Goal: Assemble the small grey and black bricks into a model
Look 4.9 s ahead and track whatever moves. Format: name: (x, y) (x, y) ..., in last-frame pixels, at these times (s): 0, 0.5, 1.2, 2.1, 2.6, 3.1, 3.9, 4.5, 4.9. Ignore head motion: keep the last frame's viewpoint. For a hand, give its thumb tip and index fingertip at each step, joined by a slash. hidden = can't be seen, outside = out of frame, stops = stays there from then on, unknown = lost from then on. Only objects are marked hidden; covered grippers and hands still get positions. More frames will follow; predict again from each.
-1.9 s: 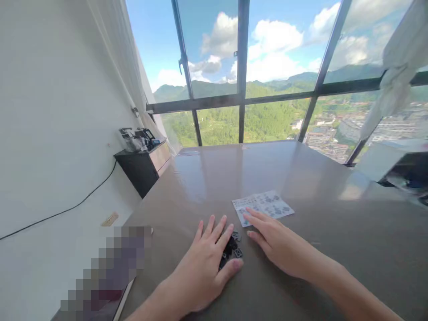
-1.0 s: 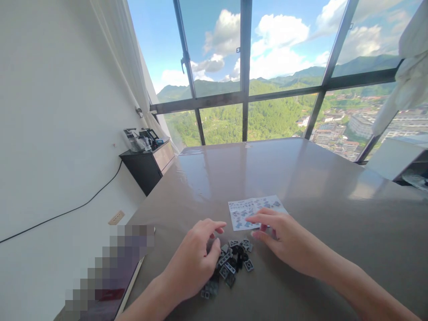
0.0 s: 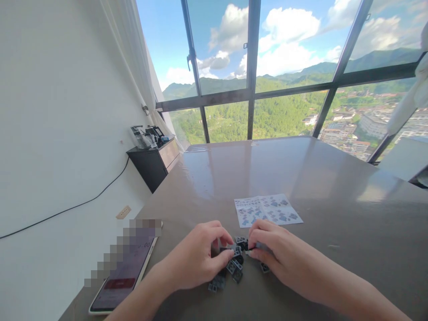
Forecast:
small black brick: (248, 249) (275, 208) hidden (271, 218) (268, 214) (265, 216) (247, 234) (245, 231) (244, 231)
left hand: (232, 253)/(234, 252) (233, 250)/(234, 259) (226, 243)/(233, 247) (218, 270)/(211, 261) (218, 248)/(224, 249) (218, 251)/(222, 257) (244, 237)/(238, 231) (245, 241)/(240, 235) (245, 238)/(241, 234)
right hand: (254, 248)/(253, 258) (264, 207)/(264, 213) (267, 251)/(276, 266) (263, 221)/(262, 219) (264, 216)/(258, 218) (261, 220)/(255, 219) (244, 240)/(240, 233) (244, 235)/(236, 229) (242, 235)/(235, 237)

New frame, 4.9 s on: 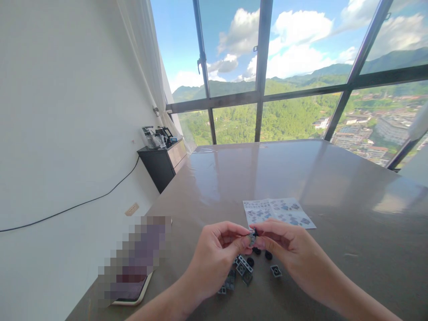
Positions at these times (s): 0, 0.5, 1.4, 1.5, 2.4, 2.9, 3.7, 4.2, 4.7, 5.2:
small black brick: (255, 234) (254, 236) (256, 242) (256, 242) (253, 238) (237, 226) (234, 224) (243, 229) (255, 246) (255, 245)
small grey plate: (251, 238) (250, 235) (253, 240) (253, 240) (252, 235) (236, 223) (232, 219) (246, 234) (253, 244) (253, 243)
tiny grey brick: hidden hidden hidden hidden hidden (267, 246) (270, 249) (263, 235) (259, 243) (259, 245)
left hand: (258, 240)/(252, 237) (256, 238)/(246, 224) (260, 245)/(251, 230) (258, 242)/(252, 232) (256, 240)/(253, 235) (240, 221)/(236, 221) (236, 220)/(232, 215) (247, 233)/(243, 225) (260, 254)/(258, 243) (261, 256)/(258, 245)
right hand: (253, 238)/(245, 239) (252, 244)/(248, 241) (254, 249)/(253, 247) (254, 251)/(252, 249) (256, 244)/(251, 241) (269, 246)/(267, 252) (277, 247)/(278, 255) (262, 236)/(267, 246) (258, 245)/(262, 254) (259, 246)/(258, 249)

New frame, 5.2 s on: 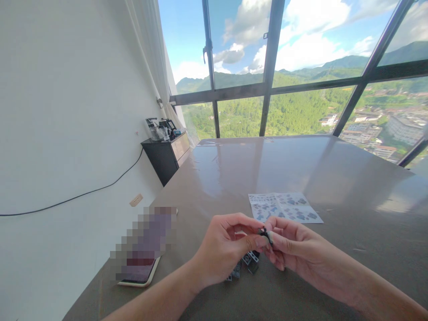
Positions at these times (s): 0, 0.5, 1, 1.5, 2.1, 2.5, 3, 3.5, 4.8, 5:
small black brick: (265, 235) (261, 230) (239, 207) (237, 207) (241, 212) (229, 229) (238, 235) hidden (243, 229) (251, 230)
small grey plate: (263, 233) (259, 227) (239, 210) (236, 206) (240, 211) hidden hidden hidden hidden hidden
thin grey plate: hidden hidden hidden hidden (252, 251) (253, 241) (260, 235) (261, 244) (266, 226) (264, 228)
left hand: (272, 245)/(269, 234) (269, 236)/(267, 222) (239, 207)/(233, 206) (241, 210)/(234, 204) (243, 211)/(236, 208) (237, 219)/(243, 227) (259, 239)/(256, 243) (258, 251)/(258, 260) (259, 236)/(260, 222) (266, 242)/(261, 220)
right hand: (269, 236)/(267, 239) (266, 225)/(268, 235) (256, 259)/(247, 263) (258, 257)/(253, 267) (259, 248)/(258, 260) (261, 243)/(259, 251) (262, 234)/(262, 239) (266, 237)/(268, 248) (269, 223)/(271, 232) (264, 227)/(268, 237)

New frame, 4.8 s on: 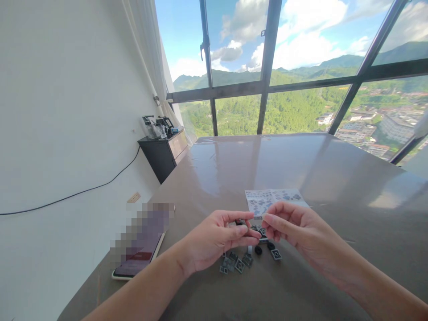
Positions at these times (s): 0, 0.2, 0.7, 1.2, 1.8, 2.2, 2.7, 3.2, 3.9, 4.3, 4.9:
small black brick: (239, 223) (247, 223) (250, 223) (249, 224) (228, 203) (236, 210) (245, 217) (250, 223) (231, 204) (231, 204) (241, 217)
thin grey plate: (261, 219) (260, 221) (257, 227) (257, 227) (237, 201) (242, 205) (252, 212) (254, 220) (238, 201) (238, 199) (247, 212)
flat grey brick: hidden hidden hidden hidden hidden hidden hidden hidden hidden (261, 227) (264, 216)
left hand: (254, 228)/(256, 216) (261, 234)/(257, 214) (266, 238)/(256, 220) (263, 237)/(255, 221) (236, 200)/(233, 197) (241, 203)/(238, 199) (251, 213)/(247, 207) (256, 219)/(252, 214) (239, 201)/(231, 197) (236, 201)/(231, 197) (242, 212)/(245, 207)
right hand: (264, 215)/(267, 224) (259, 219)/(263, 230) (259, 224)/(266, 238) (259, 227)/(267, 239) (246, 237)/(236, 233) (251, 229)/(246, 237) (254, 215)/(254, 210) (260, 218)/(255, 203) (257, 224)/(251, 230) (263, 226)/(258, 230) (266, 219)/(262, 220)

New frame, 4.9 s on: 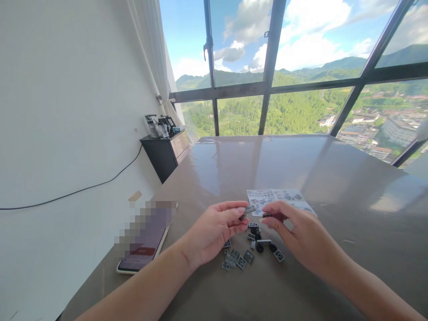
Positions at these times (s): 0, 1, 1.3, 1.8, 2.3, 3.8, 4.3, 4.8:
small black brick: (243, 215) hidden hidden hidden hidden (251, 218) (249, 217) (251, 220)
thin grey plate: (249, 210) (259, 217) (261, 217) (261, 218) (258, 220) (259, 220) (256, 218) (259, 221)
flat grey brick: (265, 215) (267, 217) (267, 217) (268, 217) (268, 219) (268, 222) (265, 222) (269, 223)
left hand: (244, 210)/(247, 206) (261, 217)/(264, 226) (263, 221)/(266, 221) (264, 225)/(265, 221) (262, 229)/(263, 222) (257, 222)/(258, 219) (254, 221)/(257, 218) (250, 225)/(264, 213)
right hand: (267, 217)/(264, 219) (265, 218)/(259, 218) (264, 218)/(260, 220) (267, 219)/(262, 221) (266, 220)/(263, 224) (265, 227)/(264, 230) (264, 226)/(258, 228) (268, 226)/(262, 230)

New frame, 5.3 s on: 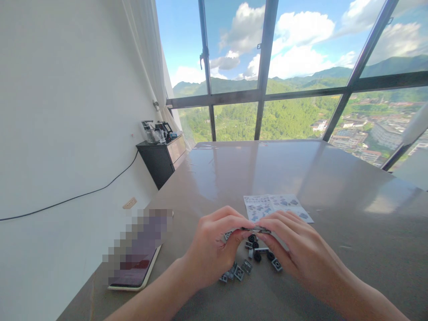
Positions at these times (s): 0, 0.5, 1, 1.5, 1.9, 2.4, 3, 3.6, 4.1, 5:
thin grey plate: (255, 229) (257, 233) (252, 223) (234, 204) (233, 208) (231, 206) (236, 209) (237, 211) (237, 214) (248, 224)
square grey plate: hidden hidden hidden (232, 264) (232, 264) (233, 265) (233, 265) (243, 255) (258, 224) (256, 221)
left hand: (246, 234)/(257, 230) (246, 235)/(259, 232) (243, 228)/(253, 223) (227, 198)/(227, 202) (226, 208)/(221, 197) (223, 205)/(223, 201) (235, 211)/(227, 207) (240, 211)/(233, 207) (240, 214)/(234, 208) (254, 231)/(252, 220)
right hand: (262, 234)/(256, 236) (265, 238)/(259, 241) (268, 224)/(261, 217) (278, 216)/(276, 221) (264, 255)/(267, 251) (240, 269)/(231, 271) (237, 266)/(237, 274) (249, 257)/(240, 261) (259, 225)/(250, 222) (256, 225)/(254, 223)

